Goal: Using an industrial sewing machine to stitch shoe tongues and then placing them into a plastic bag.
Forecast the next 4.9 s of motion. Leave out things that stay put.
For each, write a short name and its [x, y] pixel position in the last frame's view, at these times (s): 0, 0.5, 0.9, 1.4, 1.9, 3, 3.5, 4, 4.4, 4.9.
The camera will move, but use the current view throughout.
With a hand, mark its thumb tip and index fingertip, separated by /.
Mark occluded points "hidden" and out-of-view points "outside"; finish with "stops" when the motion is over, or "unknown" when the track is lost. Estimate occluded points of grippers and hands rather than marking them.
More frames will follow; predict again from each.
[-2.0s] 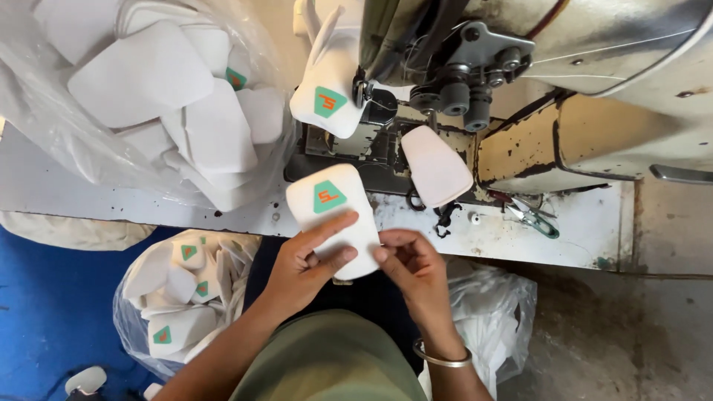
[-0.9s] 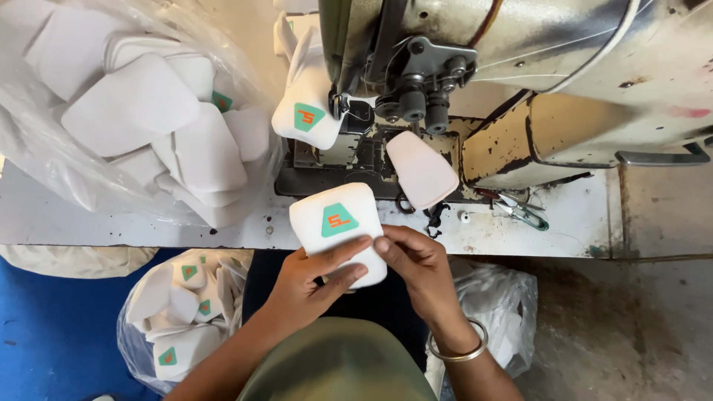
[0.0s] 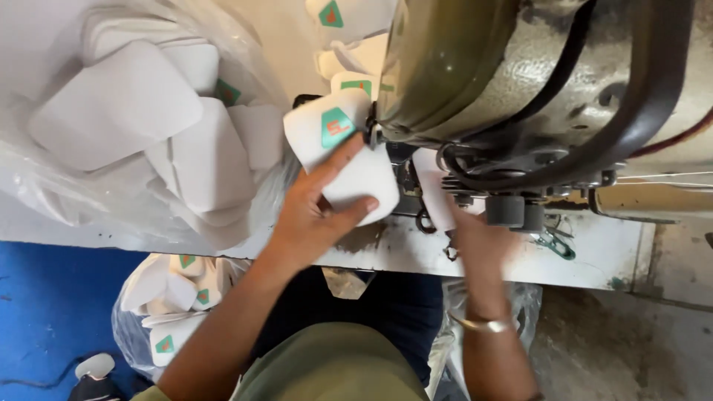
white shoe tongue with green logo: [341, 156] [328, 156] [337, 131] [322, 108] [301, 143] [318, 158] stops
white shoe tongue with green logo: [116, 106] [116, 106] [116, 106] [116, 106] [116, 106] [116, 106] [258, 213] [338, 290] [333, 273] [345, 250]
left hand: [373, 205]/[359, 140] [350, 209]/[354, 140] [351, 174]/[368, 112] [360, 153]/[354, 92] [297, 165]/[282, 139] [290, 165]/[288, 137] [241, 270]/[242, 260] [315, 305]/[337, 275] [327, 311]/[333, 267] [364, 311]/[364, 255]
right hand: [452, 185]/[480, 179] [621, 240]/[635, 232] [388, 164]/[406, 187] [387, 162]/[406, 186] [382, 162]/[402, 189] [639, 263]/[669, 280] [345, 278]/[327, 248] [370, 272]/[346, 267] [357, 307]/[357, 289] [384, 257]/[383, 245]

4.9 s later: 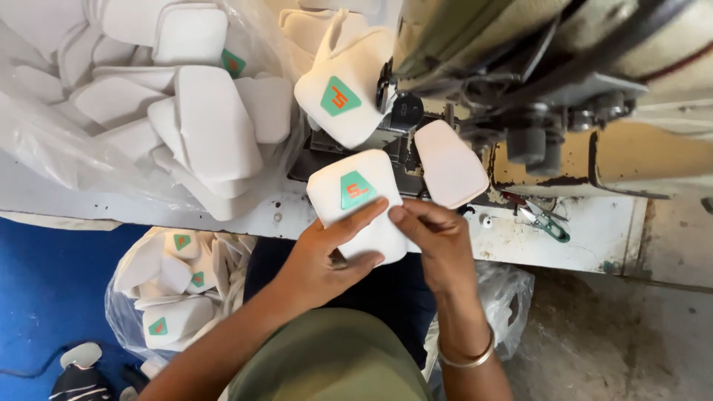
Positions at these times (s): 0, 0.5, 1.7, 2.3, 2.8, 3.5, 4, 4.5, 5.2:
white shoe tongue with green logo: [358, 208] [353, 114] [355, 66] [317, 88] [345, 111] [352, 93] [357, 84] stops
white shoe tongue with green logo: [217, 123] [217, 123] [217, 123] [217, 123] [217, 123] [217, 123] [223, 117] [346, 244] [353, 243]
left hand: [379, 263]/[382, 206] [372, 167]/[369, 93] [363, 103]/[383, 37] [319, 109]/[300, 73] [367, 157]/[357, 124] [361, 118]/[361, 86] [210, 156]/[163, 120] [296, 246]/[309, 245] [348, 268]/[361, 241]
right hand: [398, 214]/[397, 202] [516, 159]/[560, 153] [398, 115]/[418, 142] [393, 112]/[414, 141] [401, 124]/[425, 143] [650, 219]/[666, 221] [519, 251]/[509, 234] [389, 242]/[362, 238] [387, 252]/[381, 245]

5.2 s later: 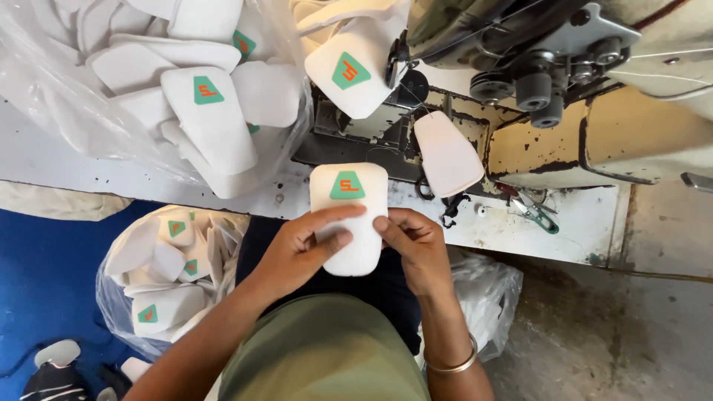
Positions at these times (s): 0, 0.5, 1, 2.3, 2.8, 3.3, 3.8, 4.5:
white shoe tongue with green logo: [349, 218] [355, 141] [349, 86] [326, 56] [337, 92] [340, 65] [353, 66] [353, 66]
white shoe tongue with green logo: [206, 17] [206, 17] [206, 17] [206, 17] [206, 17] [206, 17] [211, 5] [327, 197]
left hand: [346, 236]/[359, 211] [390, 191]/[381, 135] [363, 141]/[365, 77] [351, 91]/[337, 54] [352, 144]/[344, 116] [360, 97]/[350, 64] [227, 26]/outside [311, 239]/[290, 206]
right hand: [382, 224]/[377, 220] [394, 147]/[399, 137] unknown

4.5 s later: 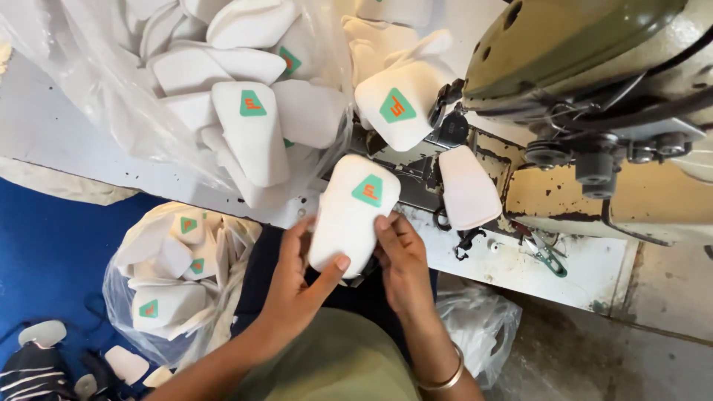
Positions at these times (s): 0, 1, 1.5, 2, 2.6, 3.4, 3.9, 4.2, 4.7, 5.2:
white shoe tongue with green logo: [353, 216] [374, 250] [391, 163] [395, 119] [405, 100] [366, 91] [376, 129] [380, 108] [396, 103] [396, 103]
white shoe tongue with green logo: [251, 131] [251, 131] [251, 131] [251, 131] [251, 131] [251, 131] [251, 131] [251, 131] [251, 131] [302, 161]
left hand: [341, 259]/[321, 224] [378, 279]/[393, 249] [421, 215]/[417, 159] [403, 172]/[414, 113] [400, 142]/[429, 85] [364, 104]/[353, 81] [393, 171]/[391, 144] [401, 141]/[401, 110] [333, 166]/[306, 127] [291, 179]/[233, 136]
right hand: [384, 220]/[369, 217] [405, 266]/[400, 250] [426, 169]/[440, 169] unknown

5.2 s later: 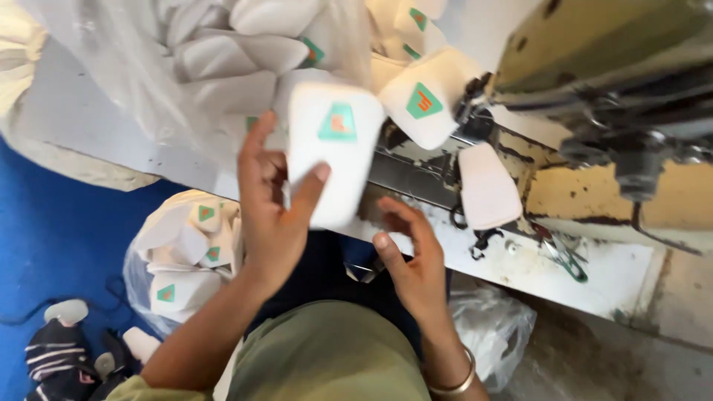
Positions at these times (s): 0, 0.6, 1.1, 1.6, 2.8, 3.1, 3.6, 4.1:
white shoe tongue with green logo: [331, 150] [398, 234] [419, 161] [423, 113] [407, 91] [399, 89] [409, 127] [421, 100]
left hand: [321, 167]/[267, 121] [407, 290]/[422, 238] [454, 217]/[449, 153] [434, 172]/[446, 106] [437, 144]/[431, 88] [398, 105]/[382, 70] [422, 171]/[419, 144] [439, 138]/[437, 101]
right hand: [379, 233]/[388, 207] [433, 243]/[426, 235] [462, 163]/[473, 163] unknown

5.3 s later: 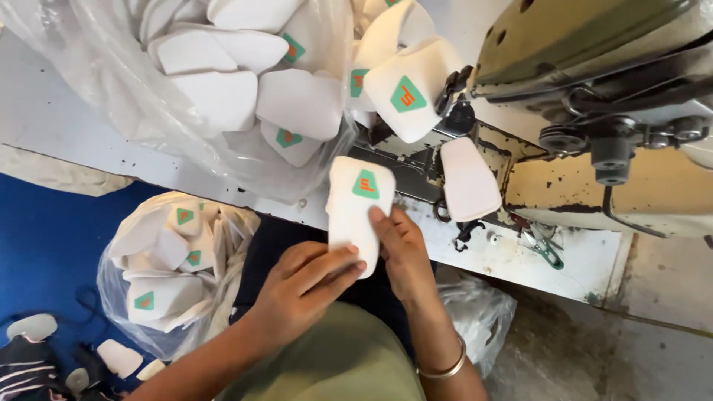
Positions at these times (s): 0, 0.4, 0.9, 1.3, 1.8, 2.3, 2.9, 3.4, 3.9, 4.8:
white shoe tongue with green logo: [359, 215] [372, 248] [376, 237] [406, 214] [409, 122] [405, 108] [412, 77] [385, 85] [383, 112] [396, 95]
left hand: [336, 280]/[354, 260] [375, 256]/[389, 223] [376, 264]/[386, 236] [410, 260]/[421, 211] [414, 173]/[416, 109] [405, 165]/[421, 101] [407, 120]/[433, 68] [394, 123]/[379, 81] [382, 145]/[376, 115] [406, 106]/[411, 79]
right hand: [385, 210]/[363, 208] [393, 229]/[375, 225] [394, 266]/[390, 264] [428, 224]/[424, 214] [466, 164]/[495, 168] [642, 224]/[670, 239] [427, 133]/[442, 157] [428, 132]/[446, 152] [444, 124]/[452, 145] [622, 235]/[666, 249]

